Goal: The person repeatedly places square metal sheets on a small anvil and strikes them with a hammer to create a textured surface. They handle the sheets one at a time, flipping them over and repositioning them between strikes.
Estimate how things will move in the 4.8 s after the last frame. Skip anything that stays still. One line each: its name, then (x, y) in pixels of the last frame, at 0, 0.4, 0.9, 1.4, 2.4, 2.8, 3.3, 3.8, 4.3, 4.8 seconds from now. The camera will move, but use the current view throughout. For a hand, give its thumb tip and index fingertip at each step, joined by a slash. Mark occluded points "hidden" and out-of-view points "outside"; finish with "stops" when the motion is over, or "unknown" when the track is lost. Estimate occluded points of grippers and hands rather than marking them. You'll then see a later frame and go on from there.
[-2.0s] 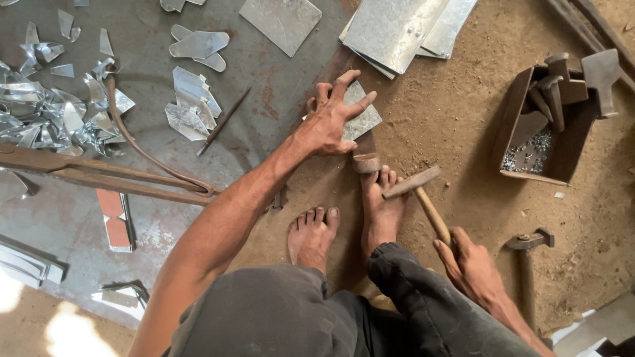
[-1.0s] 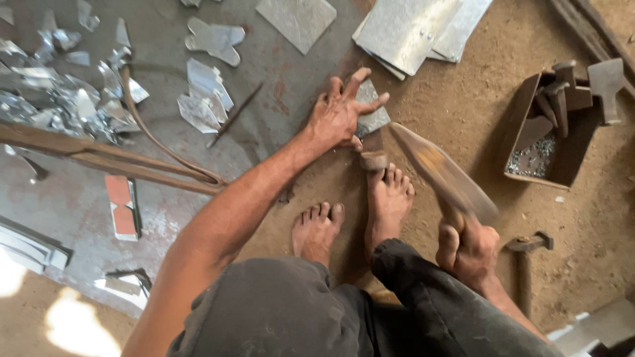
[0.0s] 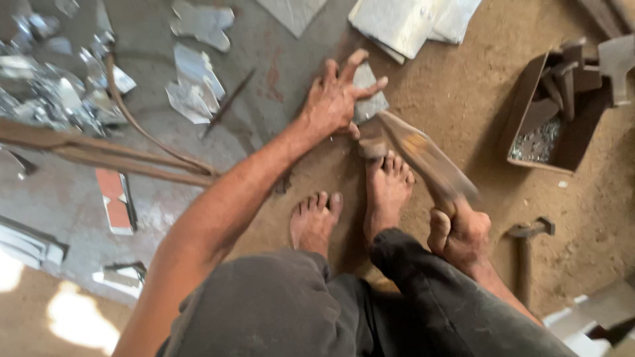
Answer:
wooden-handled hammer with long tapered head: (437, 178) (438, 180) (606, 154) (433, 192) (434, 204) stops
square metal sheet: (362, 96) (363, 98) (363, 95) (364, 101) (404, 14) stops
square metal sheet: (292, 8) (292, 8) (292, 8) (292, 8) outside (394, 111) (380, 110) (382, 104) (388, 98) (356, 63)
left hand: (353, 140)/(387, 85) (352, 140)/(385, 86) (354, 141)/(387, 83) (347, 138)/(382, 86) outside (351, 113)/(358, 67) (376, 133)/(370, 74) (369, 124)/(369, 69) (374, 129)/(365, 74) (343, 80)/(349, 56)
right hand: (432, 197)/(431, 199) (427, 194)/(429, 188) (473, 204)/(454, 196) (431, 217)/(446, 222) (412, 135)/(420, 119) (360, 128)/(364, 123) (369, 121)/(373, 119) (361, 117)/(365, 111) (504, 150)/(528, 146) (545, 147)/(540, 147)

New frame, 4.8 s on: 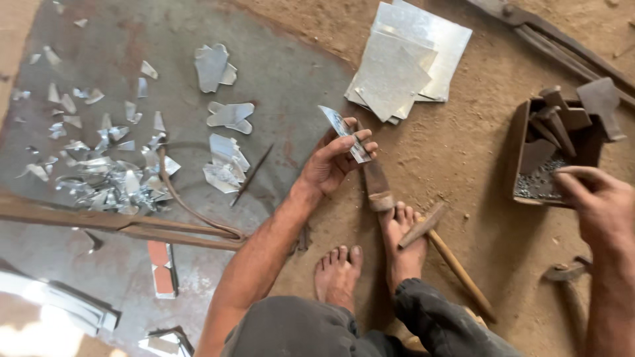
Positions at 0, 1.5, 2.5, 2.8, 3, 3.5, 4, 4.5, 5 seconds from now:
wooden-handled hammer with long tapered head: (444, 252) (445, 249) (437, 229) (466, 243) (419, 197) (445, 231) (586, 276) (452, 228) (427, 232)
square metal sheet: (344, 135) (363, 158) (367, 160) (367, 159) (366, 159) (367, 159) (371, 157) (372, 157) (381, 168)
left hand: (348, 141)/(353, 121) (346, 187)/(350, 135) (352, 166)/(354, 132) (351, 167)/(355, 132) (351, 160)/(354, 129) (352, 164)/(356, 132) (357, 157)/(359, 128) (356, 165)/(361, 125) (352, 162)/(331, 121)
right hand: (567, 180)/(563, 180) (439, 224)/(449, 213) (445, 241)/(446, 230) (455, 241)/(452, 237) (444, 231)/(456, 234) (449, 239)/(448, 220) (458, 222)/(461, 219) (464, 253)/(483, 250) (378, 171)/(391, 183)

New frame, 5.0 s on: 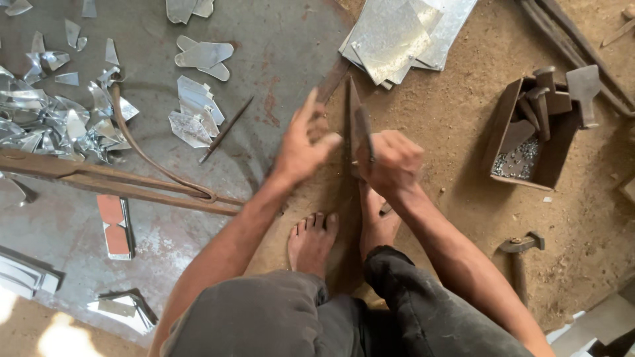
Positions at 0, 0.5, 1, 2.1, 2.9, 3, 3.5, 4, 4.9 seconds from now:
wooden-handled hammer with long tapered head: (399, 206) (399, 206) (399, 206) (411, 174) (404, 177) (400, 167) (430, 203) (403, 166) (420, 168)
square metal sheet: (365, 137) (350, 109) (344, 112) (352, 121) stops
left hand: (339, 128)/(318, 81) (353, 130)/(355, 89) (330, 152)/(363, 102) (348, 165)/(370, 111) (348, 163)/(374, 111) (348, 158)/(373, 109) (347, 163)/(372, 112) (340, 156)/(372, 110) (348, 161)/(376, 108)
right hand: (362, 140)/(374, 153) (417, 160)/(410, 150) (381, 155)/(378, 145) (421, 204)/(433, 205) (414, 205)/(428, 206) (416, 208)/(426, 212) (425, 211)/(419, 217) (415, 206)/(426, 210) (426, 200)/(428, 198)

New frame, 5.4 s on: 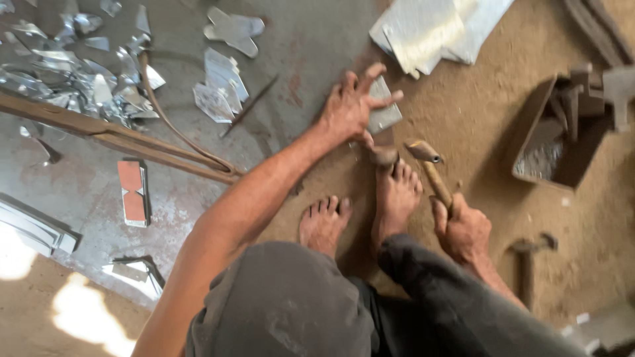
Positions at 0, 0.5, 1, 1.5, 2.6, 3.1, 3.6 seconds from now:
wooden-handled hammer with long tapered head: (434, 177) (428, 215) (416, 214) (439, 223) (452, 243) stops
square metal sheet: (377, 106) (416, 57) (415, 42) stops
small pointed iron anvil: (383, 138) (383, 138) (381, 126) (467, 174) (461, 180) stops
small dark metal block: (296, 187) (296, 187) (295, 168) (295, 149) (442, 145) (338, 163) (281, 182)
thin metal rod: hidden hidden hidden hidden (518, 197) (499, 215) (413, 179)
left hand: (366, 151)/(400, 100) (417, 93)/outside (312, 173)/(293, 150) (302, 152)/(302, 143) (457, 145)/(450, 133) (347, 167)/(349, 150) (213, 229)/(207, 193)
right hand: (436, 208)/(449, 213) (431, 238)/(444, 233) (392, 169)/(382, 150) (391, 217)/(386, 195) (508, 185)/(495, 184) (492, 224)/(496, 213) (461, 50)/(493, 6)

